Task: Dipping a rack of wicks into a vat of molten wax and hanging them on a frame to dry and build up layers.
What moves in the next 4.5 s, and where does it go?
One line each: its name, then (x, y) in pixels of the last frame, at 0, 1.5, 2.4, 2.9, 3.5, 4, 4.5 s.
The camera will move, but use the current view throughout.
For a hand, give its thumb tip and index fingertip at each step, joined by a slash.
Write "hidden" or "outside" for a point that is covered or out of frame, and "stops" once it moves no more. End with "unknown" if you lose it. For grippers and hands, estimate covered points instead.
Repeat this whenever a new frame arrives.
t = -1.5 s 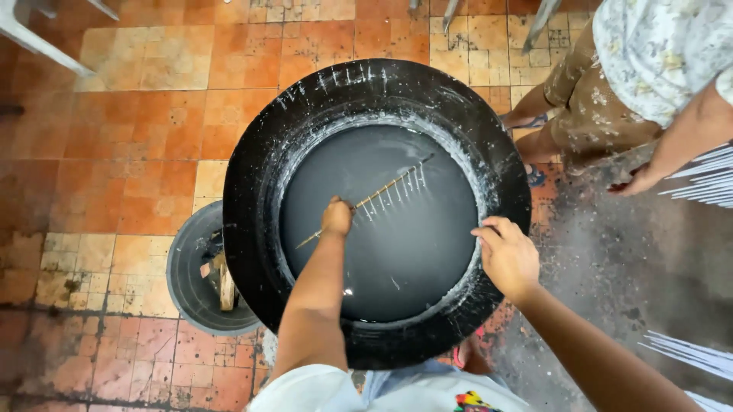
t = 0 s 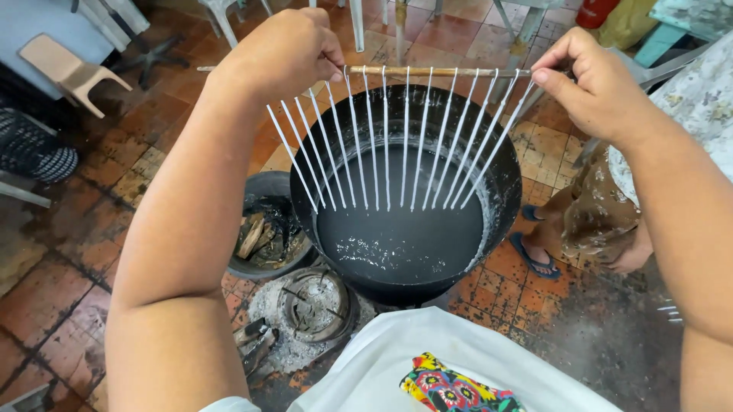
wooden rod with wax-coated wicks: (387, 114) (387, 208) (388, 215) (397, 145) (390, 110) (377, 100) (387, 103)
left hand: (335, 69)/(335, 70) (370, 195)/(367, 192) (373, 209)/(373, 208) (372, 124)/(367, 129) (349, 67)/(348, 68) (347, 49)/(346, 53) (370, 45)/(375, 57)
right hand: (540, 74)/(543, 68) (473, 224)/(485, 205) (475, 223)/(483, 207) (510, 128)/(509, 112) (528, 38)/(527, 29) (480, 43)/(483, 39) (494, 44)/(497, 41)

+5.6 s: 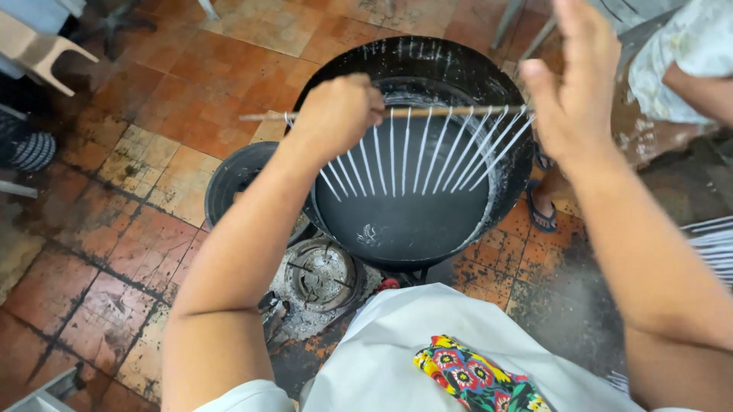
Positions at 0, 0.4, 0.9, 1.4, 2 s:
wooden rod with wax-coated wicks: (395, 140) (399, 174) (398, 186) (397, 178) (417, 113)
left hand: (379, 115)/(380, 110) (383, 165)/(382, 160) (390, 187)/(386, 187) (386, 177)/(385, 174) (382, 82)/(379, 79)
right hand: (534, 57)/outside (495, 189)/(493, 183) (475, 206)/(467, 200) (484, 205)/(478, 201) (539, 194)/(550, 192)

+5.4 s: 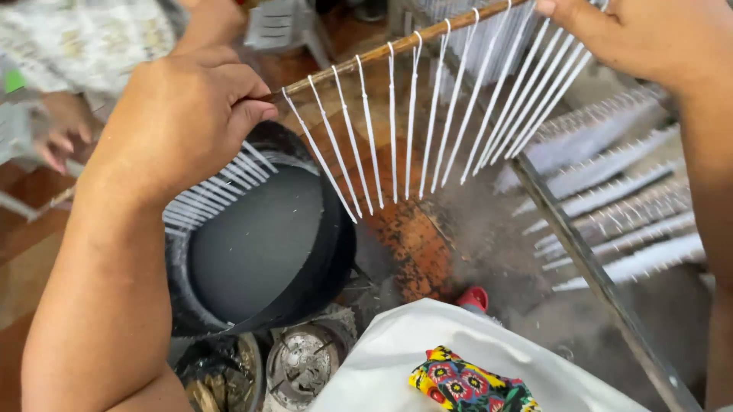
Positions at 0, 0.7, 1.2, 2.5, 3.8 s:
wooden rod with wax-coated wicks: (395, 103) (676, 60) (711, 39) (606, 121) (597, 116)
left hand: (269, 102)/(259, 99) (510, 45)/(495, 54) (605, 14)/(577, 23) (532, 143)/(522, 145) (525, 154)/(511, 161)
right hand: (566, 11)/(642, 30) outside outside outside outside

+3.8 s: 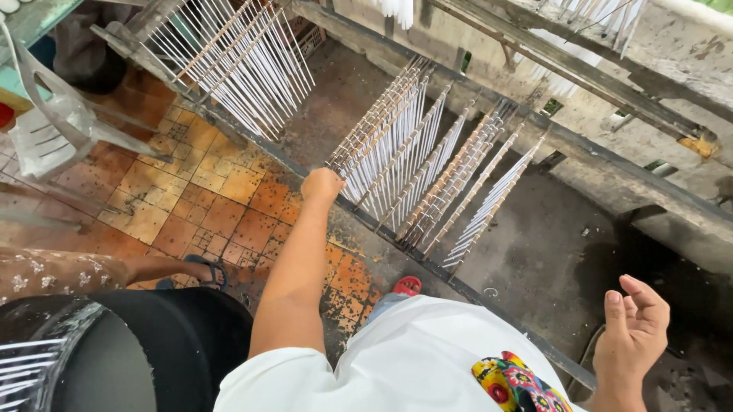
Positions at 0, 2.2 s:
left hand: (346, 183)/(337, 197) (130, 162)/(143, 167)
right hand: (616, 293)/(628, 285) (502, 372)/(519, 389)

